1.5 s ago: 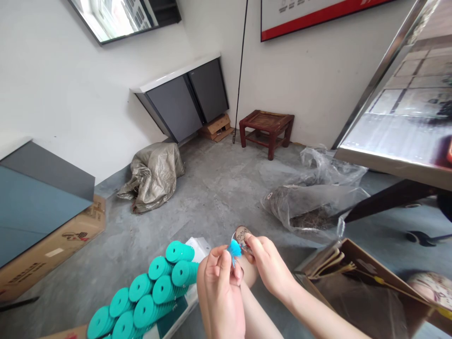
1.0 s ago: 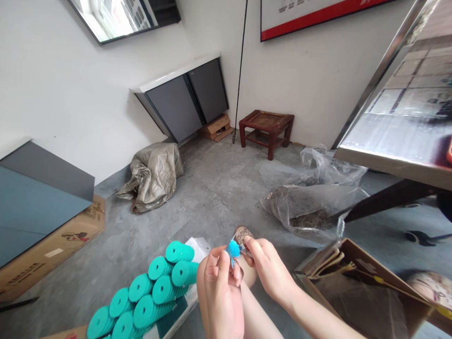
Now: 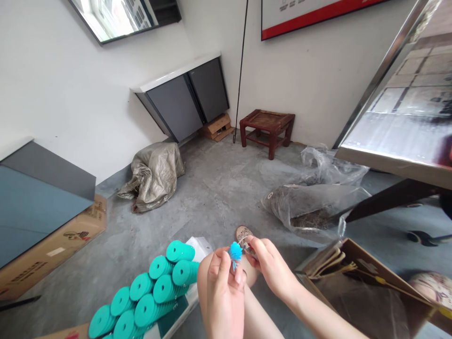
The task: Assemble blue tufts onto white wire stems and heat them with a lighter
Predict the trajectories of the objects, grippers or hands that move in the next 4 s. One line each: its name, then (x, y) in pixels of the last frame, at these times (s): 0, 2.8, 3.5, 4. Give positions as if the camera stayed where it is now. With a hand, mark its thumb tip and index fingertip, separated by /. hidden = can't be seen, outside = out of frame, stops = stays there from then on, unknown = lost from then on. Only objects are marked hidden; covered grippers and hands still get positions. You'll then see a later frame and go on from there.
blue tuft on a white wire stem: (235, 251) (207, 184) (173, 217) (169, 227)
lighter with a red button: (251, 251) (269, 209) (185, 216) (184, 225)
left hand: (227, 252)/(229, 259) (202, 184)/(206, 189) (166, 218)/(171, 225) (160, 227)/(166, 233)
right hand: (248, 234)/(257, 261) (263, 202)/(265, 216) (179, 207)/(190, 221) (179, 216)/(186, 227)

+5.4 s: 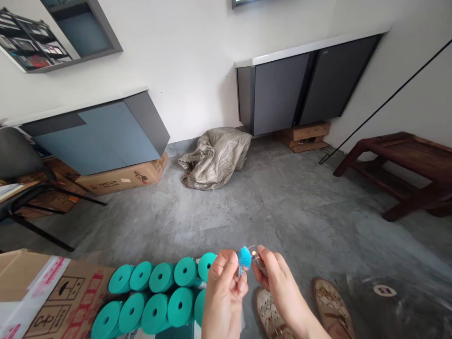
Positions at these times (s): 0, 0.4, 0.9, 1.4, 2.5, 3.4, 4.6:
blue tuft on a white wire stem: (244, 257) (244, 258) (246, 260) (245, 260) (247, 260) (247, 261) (249, 240)
lighter with a red button: (260, 263) (260, 262) (260, 262) (260, 264) (261, 263) (260, 263) (275, 251)
left hand: (238, 253)/(235, 261) (238, 253)/(236, 262) (239, 253)/(238, 262) (238, 253)/(236, 262) (241, 252)/(237, 263) (240, 254)/(236, 263) (242, 247)/(235, 235)
right hand: (255, 245)/(260, 267) (256, 246)/(263, 270) (257, 246)/(263, 271) (257, 246)/(262, 272) (258, 244)/(267, 274) (258, 245)/(265, 276) (254, 261)/(261, 270)

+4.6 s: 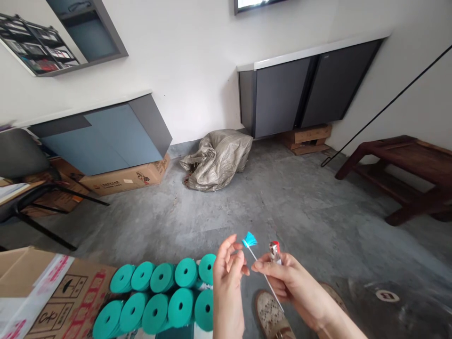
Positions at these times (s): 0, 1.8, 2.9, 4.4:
blue tuft on a white wire stem: (249, 241) (250, 248) (252, 250) (253, 251)
lighter with a red button: (275, 252) (268, 258) stops
left hand: (243, 247)/(236, 236) (246, 253)/(244, 245) (247, 253)/(246, 246) (250, 254)/(249, 248)
right hand: (254, 261)/(261, 270) (266, 242)/(268, 266) stops

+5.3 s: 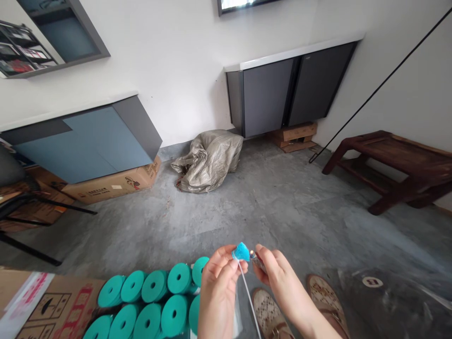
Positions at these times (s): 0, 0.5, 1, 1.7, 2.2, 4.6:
blue tuft on a white wire stem: (242, 252) (244, 255) (238, 252) (240, 244) (237, 244) (244, 247)
right hand: (256, 245)/(259, 269) (258, 243)/(261, 268) (263, 237)/(256, 265) (243, 265)/(246, 280) (253, 249)/(248, 279) (263, 237)/(266, 270)

